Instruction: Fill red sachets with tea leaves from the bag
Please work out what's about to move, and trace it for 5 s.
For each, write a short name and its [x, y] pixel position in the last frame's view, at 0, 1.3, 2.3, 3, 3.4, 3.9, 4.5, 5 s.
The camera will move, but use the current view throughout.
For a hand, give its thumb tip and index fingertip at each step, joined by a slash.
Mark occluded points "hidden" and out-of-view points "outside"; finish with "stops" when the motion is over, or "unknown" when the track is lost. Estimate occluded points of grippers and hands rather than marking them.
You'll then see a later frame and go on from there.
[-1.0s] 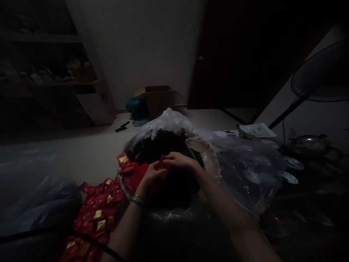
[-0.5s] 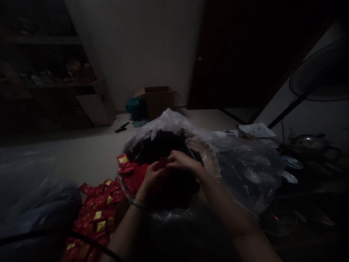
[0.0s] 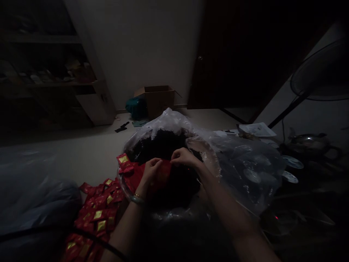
red sachet with gold label: [164, 171] [168, 173] [172, 174] [166, 173] [163, 173] [164, 178] stops
black corded handheld heat sealer: hidden hidden hidden hidden [183, 161] [167, 162] stops
left hand: [163, 160]/[163, 162] [166, 169]/[168, 169] [168, 167]/[170, 166] [171, 169]/[169, 166] [169, 168]/[168, 166] [171, 172]/[170, 169] [172, 176]/[171, 170] [173, 176]/[171, 171]
right hand: [170, 163]/[171, 163] [175, 166]/[169, 166] [170, 166]/[167, 162] [167, 157]/[167, 158] [180, 166]/[181, 161] [169, 165]/[168, 165] stops

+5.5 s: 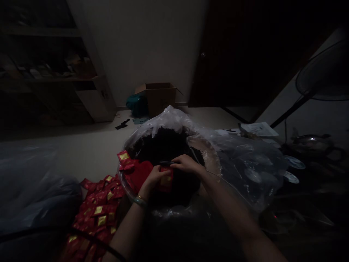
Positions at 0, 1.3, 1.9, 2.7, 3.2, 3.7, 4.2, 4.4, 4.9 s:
red sachet with gold label: [166, 179] [170, 177] [168, 171] [168, 175] hidden hidden hidden hidden hidden
red sachet with gold label: hidden hidden hidden hidden hidden [152, 173] [165, 164] stops
black corded handheld heat sealer: [166, 163] hidden hidden hidden hidden [176, 160] stops
left hand: [172, 171]/[171, 167] [165, 164]/[166, 162] [163, 163]/[160, 161] [161, 159]/[162, 161] [147, 159]/[147, 158] [142, 162]/[141, 159] [163, 162]/[162, 160] [165, 164]/[164, 161] [163, 166]/[162, 159]
right hand: [170, 166]/[169, 167] [171, 161]/[168, 164] [171, 163]/[170, 162] [171, 161]/[169, 158] [157, 150]/[154, 149] [154, 171]/[155, 172] [168, 158]/[164, 147] [169, 156]/[163, 152] [166, 161]/[165, 161]

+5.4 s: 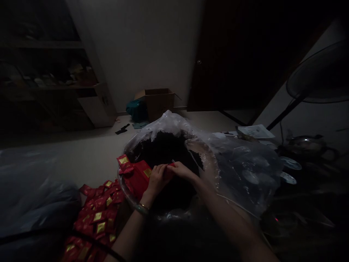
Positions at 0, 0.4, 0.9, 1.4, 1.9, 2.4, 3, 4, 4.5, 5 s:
red sachet with gold label: [169, 170] [169, 171] [171, 171] [158, 170] [157, 169] [155, 169] [156, 170] [162, 169] stops
left hand: [169, 174]/[167, 165] [168, 175]/[167, 166] [172, 174]/[171, 164] [163, 170]/[156, 163] [162, 170]/[154, 163] [160, 169]/[151, 164] [160, 169]/[151, 164] [165, 171]/[160, 162] stops
right hand: [165, 167]/[166, 173] [168, 169]/[166, 166] [170, 162]/[166, 158] [162, 161]/[160, 146] [163, 167]/[159, 158] [164, 160]/[160, 154] [170, 179]/[165, 163] [174, 159]/[171, 152] [168, 163]/[160, 152] [166, 163]/[161, 158]

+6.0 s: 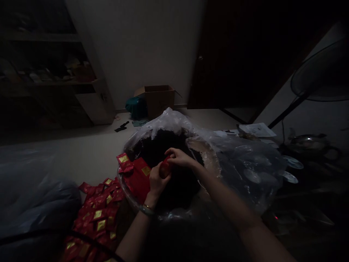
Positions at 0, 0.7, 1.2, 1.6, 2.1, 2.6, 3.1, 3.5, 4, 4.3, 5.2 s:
red sachet with gold label: [165, 167] [164, 165] [164, 164] [167, 164] [166, 160] [173, 160] [172, 159] [175, 160] [174, 161] [176, 162] [170, 174]
left hand: [169, 173]/[162, 162] [166, 170]/[159, 163] [167, 170]/[159, 162] [170, 171]/[163, 161] [170, 169]/[165, 163] [172, 174]/[169, 166] [167, 170]/[168, 171] [161, 169]/[166, 161] [173, 170]/[172, 176] [172, 170]/[169, 165] [176, 169]/[174, 166]
right hand: [168, 161]/[165, 155] [175, 163]/[173, 162] [168, 152]/[165, 149] [171, 159]/[168, 159] [168, 158]/[170, 159] [173, 157]/[175, 157] [176, 157]/[175, 158] [180, 157]/[182, 158] [180, 154]/[184, 157] [180, 157]/[184, 158] [171, 161]/[171, 163]

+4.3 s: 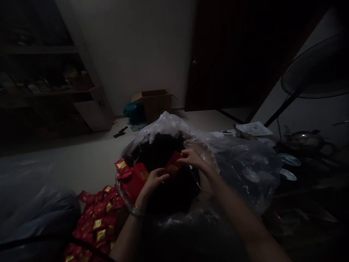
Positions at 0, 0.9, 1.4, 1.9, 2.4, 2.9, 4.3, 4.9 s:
red sachet with gold label: [173, 165] [168, 178] [166, 177] [166, 180] [164, 182] [166, 183] [165, 176] [168, 182]
left hand: [169, 173]/[166, 169] [173, 173]/[172, 169] [170, 171]/[168, 170] [167, 177]/[168, 170] [166, 174]/[166, 177] [166, 173]/[167, 175] [163, 166]/[161, 163] [168, 166]/[167, 168]
right hand: [177, 160]/[181, 161] [168, 165]/[169, 166] [188, 162]/[186, 160] [168, 173]/[168, 168] [175, 173]/[171, 168] [172, 171]/[165, 169] [171, 166]/[166, 164] [167, 167]/[169, 169]

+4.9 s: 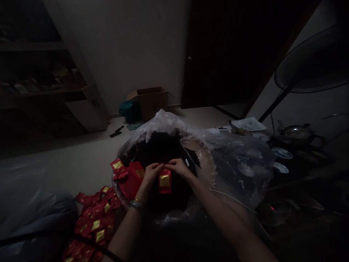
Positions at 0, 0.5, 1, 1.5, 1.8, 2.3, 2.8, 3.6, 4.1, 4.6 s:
black corded handheld heat sealer: [187, 162] [187, 158] [186, 155] [167, 164] [166, 166] [165, 167] stops
left hand: [165, 165]/[163, 167] [170, 170]/[168, 169] [169, 173]/[167, 170] [170, 176]/[168, 171] [171, 177]/[168, 172] [169, 175]/[167, 172] [168, 173]/[167, 170] [166, 168]/[165, 167] [169, 175]/[167, 168] [170, 176]/[167, 169]

